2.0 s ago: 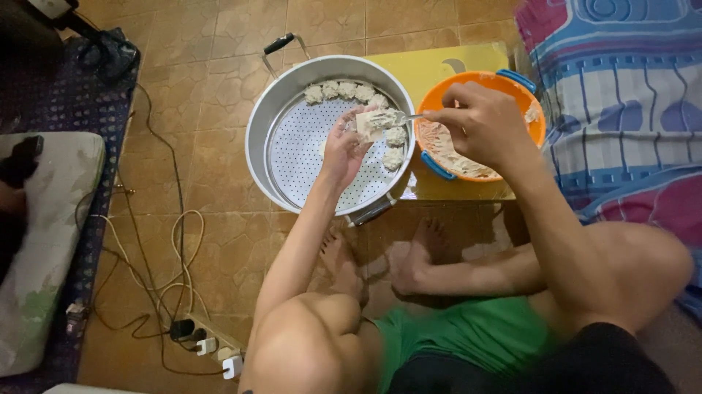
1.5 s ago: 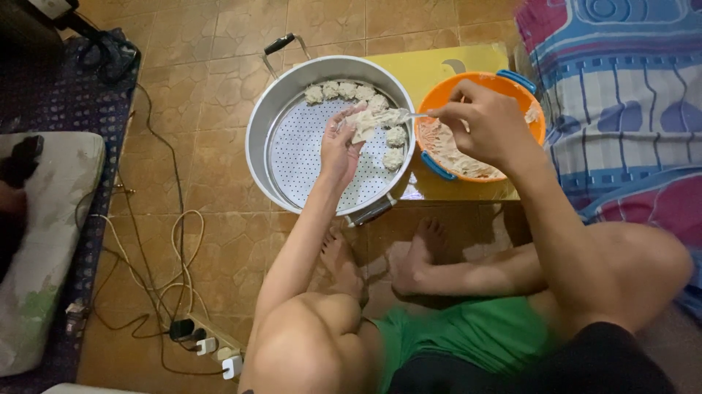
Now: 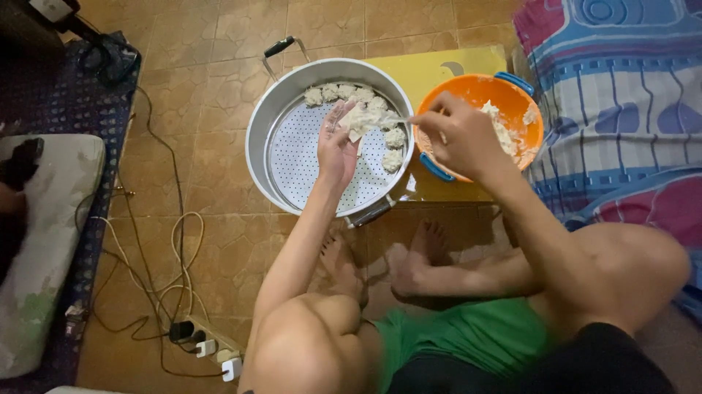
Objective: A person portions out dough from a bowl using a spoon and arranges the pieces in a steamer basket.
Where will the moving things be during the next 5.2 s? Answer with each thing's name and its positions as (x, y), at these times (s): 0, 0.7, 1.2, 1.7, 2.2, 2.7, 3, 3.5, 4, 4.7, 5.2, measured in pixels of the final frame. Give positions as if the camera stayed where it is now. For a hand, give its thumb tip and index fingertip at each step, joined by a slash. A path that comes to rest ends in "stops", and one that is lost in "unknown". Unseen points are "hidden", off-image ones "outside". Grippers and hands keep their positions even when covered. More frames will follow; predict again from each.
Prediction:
metal fork: (404, 120) (400, 125) (400, 125) (403, 122) (401, 125) (404, 120) (407, 114) (398, 119) (403, 121) (406, 117) (436, 94)
right hand: (426, 124)/(417, 124) (424, 127)/(414, 132) (425, 128)/(418, 131) (430, 122)/(419, 129) (426, 128)/(416, 130) (433, 121)/(421, 126) (431, 119)/(423, 118) (421, 126)/(409, 126) (427, 126)/(420, 126) (429, 124)/(422, 123) (466, 105)/(454, 95)

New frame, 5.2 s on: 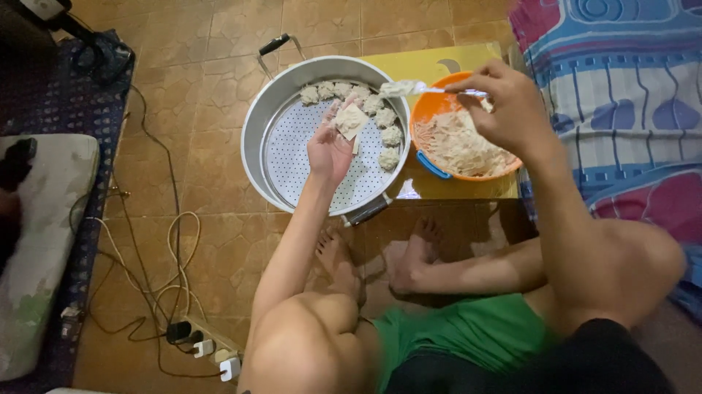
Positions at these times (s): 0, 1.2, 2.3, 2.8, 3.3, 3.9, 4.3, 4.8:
metal fork: (432, 90) (458, 128) (425, 102) (400, 121) (410, 116) (406, 117) (400, 120) (406, 117)
square piece topped with dough: (350, 120) (361, 130) (362, 129) (359, 127) (358, 125) stops
right hand: (463, 100)/(450, 90) (471, 130)/(473, 135) (452, 109)/(449, 100) (418, 125)/(412, 124) (431, 121)/(427, 119) (430, 123)/(423, 125) (423, 124)/(419, 127) (430, 120)/(427, 123)

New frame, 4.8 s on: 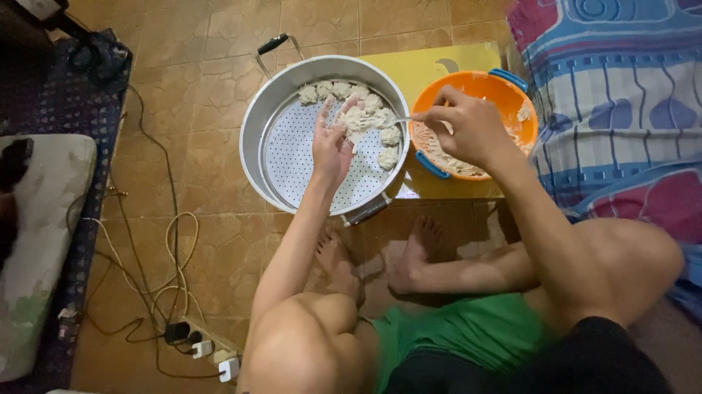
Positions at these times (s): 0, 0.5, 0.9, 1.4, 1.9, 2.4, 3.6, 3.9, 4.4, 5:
metal fork: (405, 118) (396, 125) (396, 127) (398, 120) (405, 109) (396, 126) (402, 116) (388, 125) (385, 126) (471, 105)
square piece topped with dough: (356, 120) (357, 123) (355, 126) (358, 126) (353, 122) (347, 121) (344, 124) stops
left hand: (344, 125)/(329, 98) (341, 123)/(332, 99) (334, 118)/(333, 98) (328, 112)/(337, 97) (335, 118)/(332, 97) (335, 126)/(323, 98) (335, 132)/(326, 101) (328, 132)/(323, 99) (331, 128)/(329, 99) (332, 128)/(330, 103)
right hand: (429, 121)/(426, 124) (422, 126)/(415, 132) (419, 128)/(414, 134) (423, 125)/(418, 128) (428, 116)/(421, 115) (420, 134)/(413, 132) (427, 119)/(420, 121) (412, 128)/(403, 129) (408, 131)/(398, 132) (499, 111)/(492, 101)

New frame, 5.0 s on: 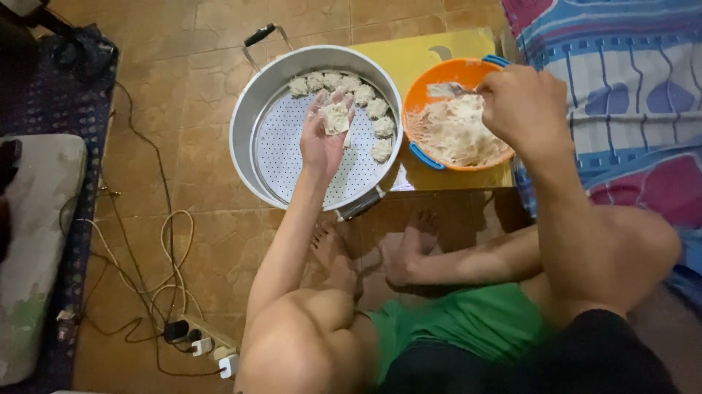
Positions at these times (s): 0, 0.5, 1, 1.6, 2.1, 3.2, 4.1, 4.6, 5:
metal fork: (466, 91) (458, 104) (451, 114) (448, 116) (445, 119) (445, 119) (436, 96) (387, 116) (388, 119)
left hand: (323, 118)/(321, 93) (340, 121)/(326, 93) (337, 121)/(328, 96) (335, 121)/(328, 96) (336, 122)/(327, 98) (338, 122)/(330, 99) (325, 115)/(331, 93) (322, 109)/(327, 88) (342, 121)/(327, 89)
right hand: (495, 96)/(488, 85) (460, 125)/(464, 120) (465, 119)/(464, 121) (454, 125)/(458, 126) (458, 122)/(458, 129) (461, 124)/(458, 126) (466, 102)/(458, 92) (410, 118)/(400, 118) (410, 122)/(401, 121)

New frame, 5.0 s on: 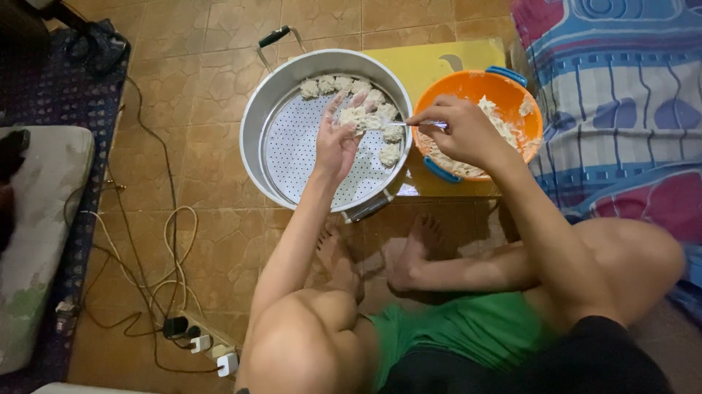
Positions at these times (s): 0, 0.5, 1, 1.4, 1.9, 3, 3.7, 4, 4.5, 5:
metal fork: (400, 124) (405, 114) (400, 123) (412, 104) (391, 124) (397, 122) (413, 108) (475, 124) stops
left hand: (354, 124)/(340, 93) (344, 121)/(338, 92) (338, 116)/(336, 91) (336, 116)/(334, 92) (344, 118)/(336, 93) (339, 113)/(337, 91) (351, 118)/(338, 97) (347, 119)/(338, 97) (342, 117)/(338, 99) (341, 117)/(340, 101)
right hand: (422, 128)/(413, 127) (423, 123)/(415, 116) (423, 127)/(413, 127) (437, 110)/(428, 105) (413, 132)/(401, 128) (422, 126)/(414, 127) (439, 115)/(427, 111) (486, 126)/(484, 125) (471, 72)/(478, 46) (459, 97)/(455, 77)

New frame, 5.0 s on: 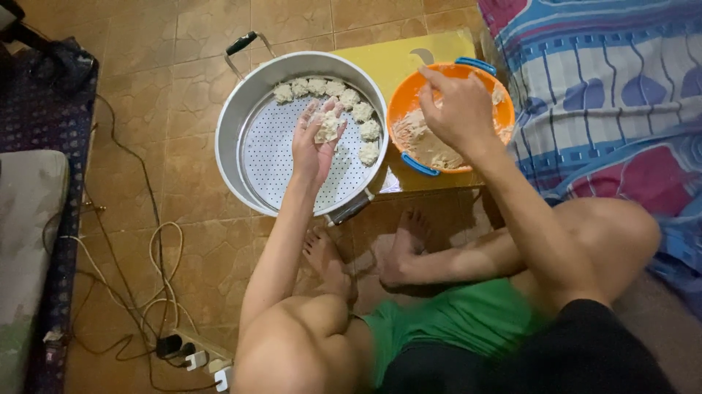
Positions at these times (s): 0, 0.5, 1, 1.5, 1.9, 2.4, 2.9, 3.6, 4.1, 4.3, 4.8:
metal fork: (448, 116) (447, 116) (446, 114) (444, 112) (450, 100) (367, 112) (365, 118) (366, 116) (368, 113) (365, 114) (361, 123)
right hand: (430, 90)/(424, 71) (463, 112)/(463, 113) (455, 114)/(457, 116) (458, 107)/(459, 115) (465, 99)/(466, 98) (390, 115)/(379, 113) (391, 119)/(378, 120) (391, 119)/(377, 118) (392, 120)/(380, 121) (390, 120)/(375, 118) (387, 130)/(374, 128)

